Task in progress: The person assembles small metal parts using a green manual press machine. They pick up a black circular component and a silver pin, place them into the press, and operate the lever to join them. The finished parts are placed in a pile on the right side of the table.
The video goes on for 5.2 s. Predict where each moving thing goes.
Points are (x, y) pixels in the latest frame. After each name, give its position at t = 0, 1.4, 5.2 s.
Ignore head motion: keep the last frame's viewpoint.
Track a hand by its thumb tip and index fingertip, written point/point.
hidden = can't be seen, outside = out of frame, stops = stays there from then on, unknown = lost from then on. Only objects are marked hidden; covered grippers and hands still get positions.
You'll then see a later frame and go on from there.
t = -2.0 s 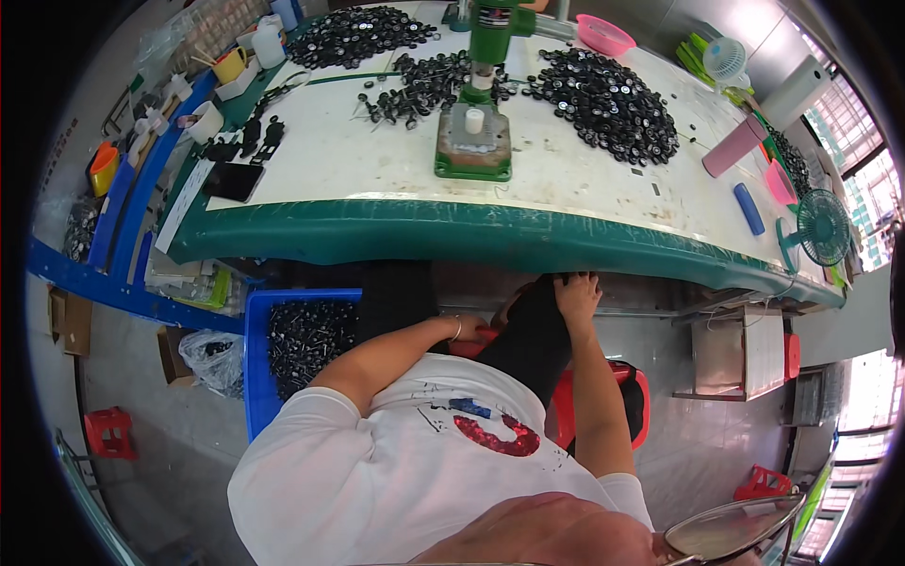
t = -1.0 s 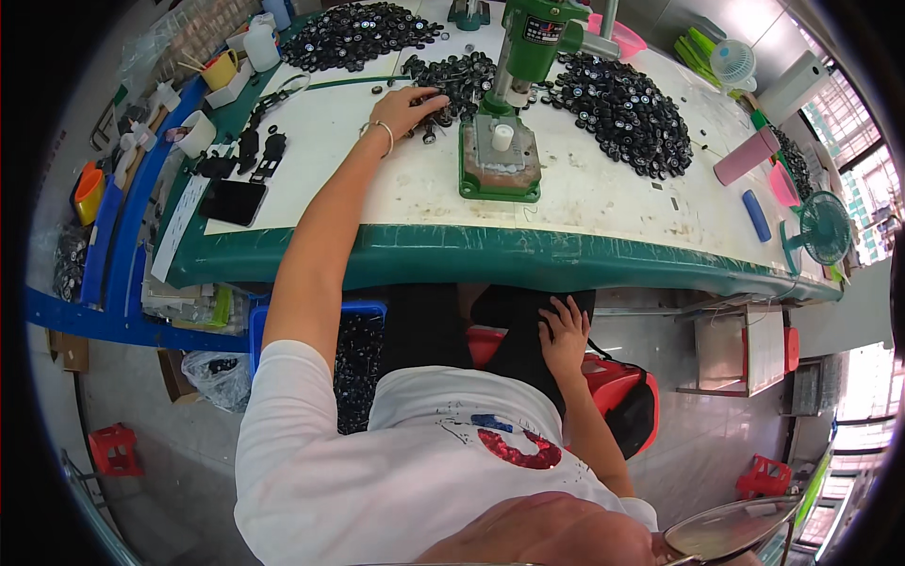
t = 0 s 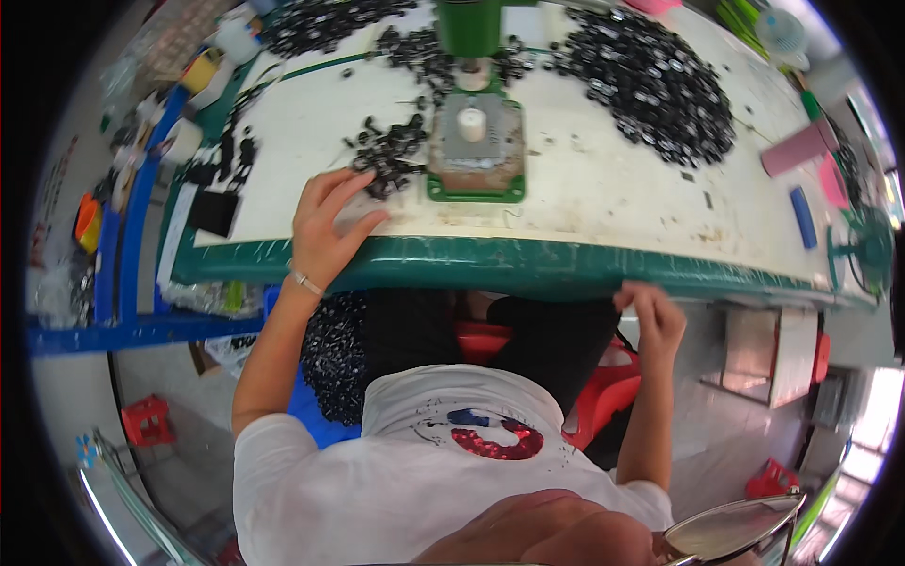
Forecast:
black wheel with silver pin: hidden (432, 76) (468, 74)
left hand: (372, 213)/(367, 173) (438, 90)/(444, 81) (479, 88)/(485, 70)
right hand: (637, 293)/(625, 290) (475, 124)/(477, 107) unknown

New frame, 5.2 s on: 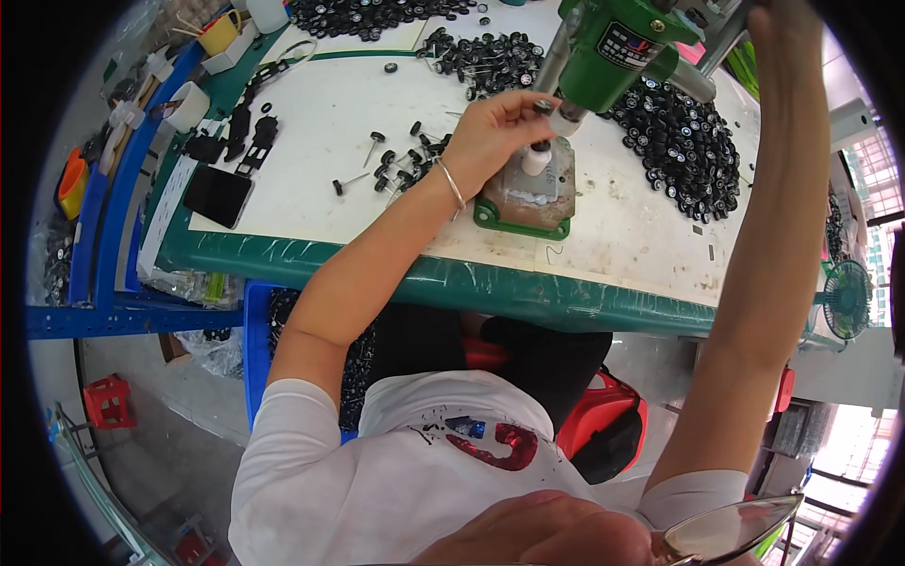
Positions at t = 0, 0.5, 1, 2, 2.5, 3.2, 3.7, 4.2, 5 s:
metal press lever: hidden (719, 42) (719, 42) (719, 42) (719, 42) (726, 50) (749, 77) (726, 50) (718, 39)
black wheel with silver pin: (543, 108) (329, 132) (347, 139) (477, 121) (511, 127) (522, 131) (511, 136) (528, 131) (298, 191)
black wheel with silver pin: hidden hidden (388, 116) (526, 109) (556, 128) (563, 128) (554, 133) (450, 148) (313, 189)
small black wheel: hidden hidden (639, 150) (545, 153) (547, 155) (547, 155) (547, 155) hidden hidden
left hand: (554, 126)/(557, 107) (370, 135)/(358, 129) (388, 128)/(385, 118) (522, 124)/(522, 117) (553, 147)/(548, 138) (564, 148)/(566, 138) (550, 149)/(553, 138) (565, 142)/(569, 120) (327, 185)/(344, 174)

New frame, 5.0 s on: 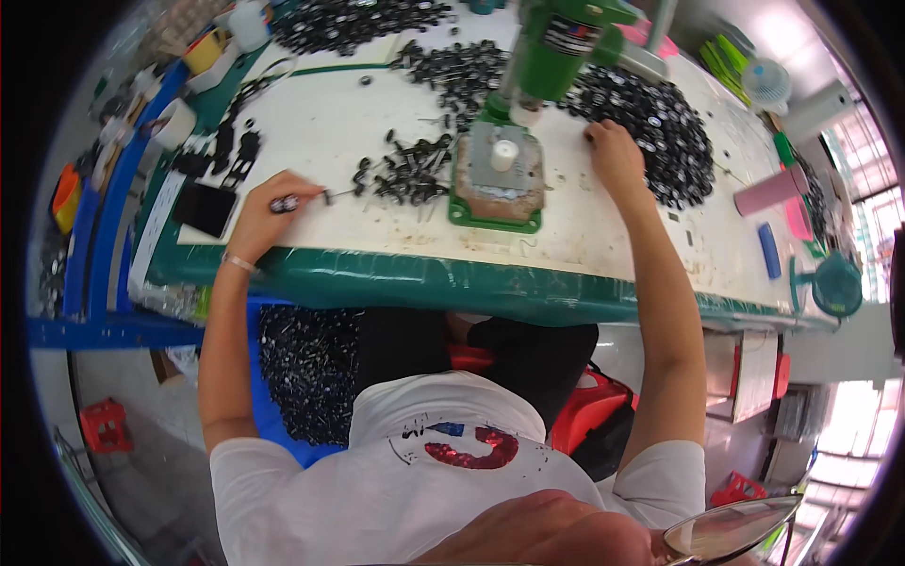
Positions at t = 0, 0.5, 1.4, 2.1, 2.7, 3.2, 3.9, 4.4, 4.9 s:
black wheel with silver pin: (277, 205) (331, 194) (472, 132) (487, 126) (475, 132) (469, 118) (348, 127) (394, 106) (427, 128)
black wheel with silver pin: (291, 202) (351, 190) (496, 125) (508, 123) (496, 129) (484, 111) (359, 123) (412, 96) (443, 118)
black wheel with silver pin: (327, 197) (364, 191) (515, 133) hidden hidden (503, 105) hidden hidden (459, 110)
black wheel with silver pin: hidden hidden hidden hidden hidden hidden hidden (439, 90) (481, 103)
small black wheel: (588, 134) (508, 139) hidden (510, 150) (510, 150) (494, 143) hidden hidden hidden
small black wheel: hidden hidden hidden hidden hidden hidden (618, 158) (618, 163) (507, 149)
left hand: (305, 198)/(320, 186) (358, 198)/(362, 181) (517, 149)/(511, 142) (531, 145)/(528, 129) (522, 148)/(519, 133) (512, 120)/(510, 106) (362, 130)/(358, 122) (440, 102)/(442, 93) (477, 125)/(474, 113)
right hand: (597, 139)/(590, 134) (518, 150)/(514, 131) (596, 124)/(593, 99) unknown

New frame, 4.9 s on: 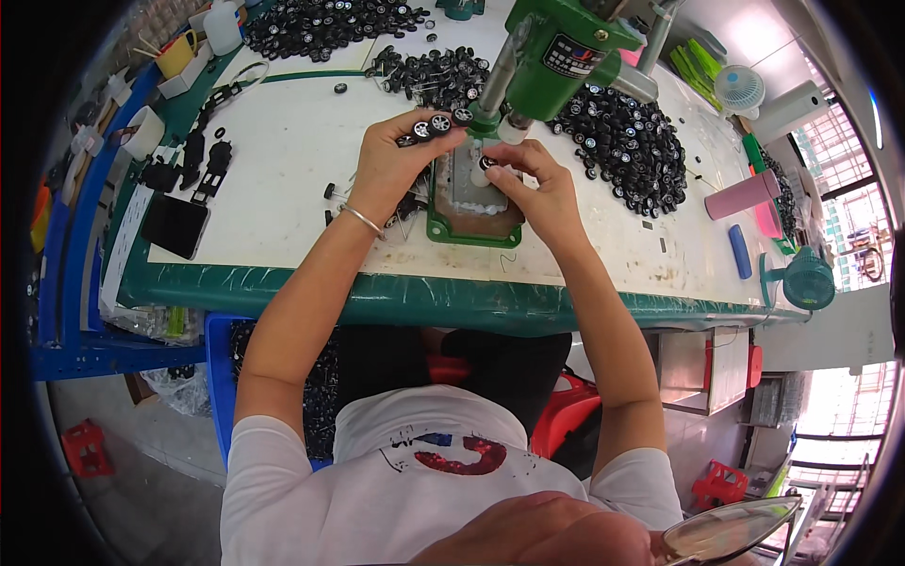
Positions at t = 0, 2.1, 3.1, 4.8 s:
black wheel with silver pin: (404, 140) (465, 145) hidden hidden
black wheel with silver pin: (421, 130) (476, 141) hidden hidden
black wheel with silver pin: (440, 123) (488, 134) hidden hidden
left hand: (456, 138)/(453, 125) (504, 158)/(506, 132) (367, 197)/(363, 185) (358, 263)/(353, 241)

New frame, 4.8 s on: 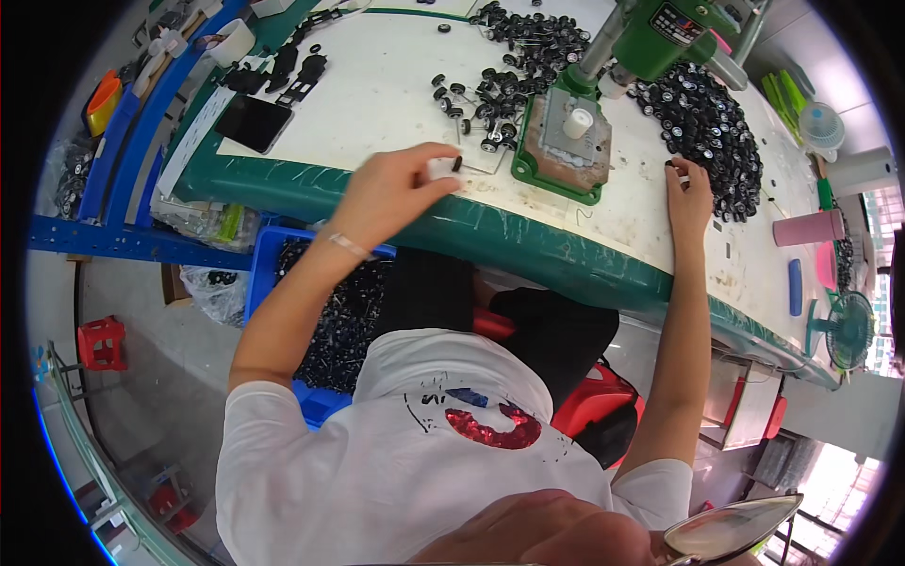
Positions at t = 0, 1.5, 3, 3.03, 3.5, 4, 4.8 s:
metal press lever: (749, 35) (749, 35) (765, 54) (765, 55) (772, 63) (762, 53) (746, 53)
black wheel with silver pin: (457, 164) (588, 94) (593, 104) (593, 104) (588, 109) (597, 98) (483, 156)
small black wheel: (670, 164) (582, 116) (585, 123) (585, 123) (585, 123) (583, 121) hidden
left hand: (437, 184)/(436, 163) (573, 109)/(570, 102) (594, 116)/(596, 109) (594, 116)/(596, 109) (590, 119)/(595, 99) (596, 113)/(599, 93) (497, 166)/(495, 153)
right hand: (671, 170)/(676, 162) (579, 127)/(579, 111) unknown

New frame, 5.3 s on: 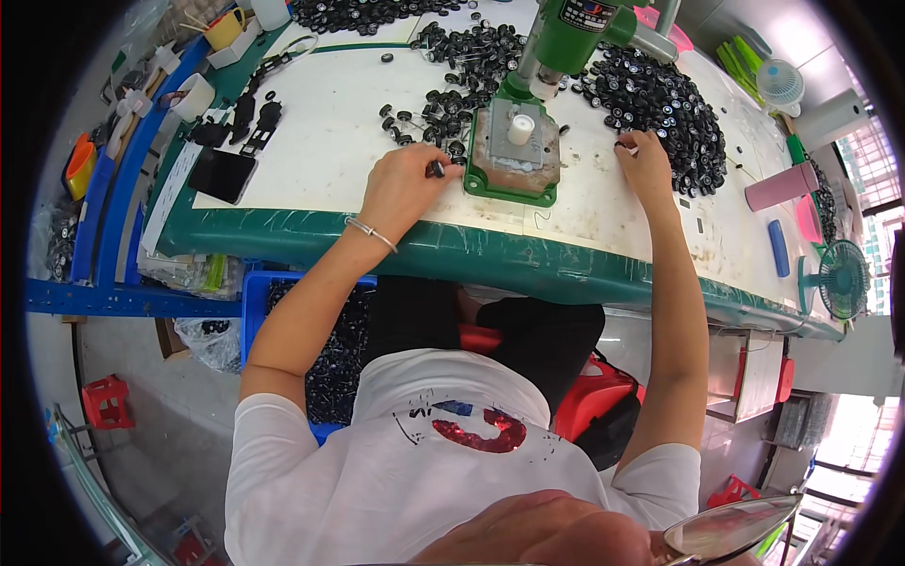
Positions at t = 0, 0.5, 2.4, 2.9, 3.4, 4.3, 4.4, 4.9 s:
black wheel with silver pin: (434, 168) (443, 161) (502, 106) (493, 113) (438, 87) (435, 143) (426, 150) (419, 157)
black wheel with silver pin: hidden hidden (542, 102) (533, 102) (476, 78) hidden hidden hidden
small black wheel: (621, 144) (522, 122) (529, 121) (529, 121) hidden hidden hidden hidden
small black wheel: (564, 129) (564, 129) (564, 129) (564, 129) (564, 129) (568, 125) (549, 121) (520, 117)
left hand: (456, 173)/(442, 167) (462, 173)/(441, 171) (530, 115)/(529, 107) (534, 116)/(535, 96) (477, 89)/(479, 73) (449, 161)/(424, 154) (442, 166)/(420, 153) (436, 171)/(423, 155)
right hand: (619, 149)/(624, 143) (529, 133)/(525, 113) unknown

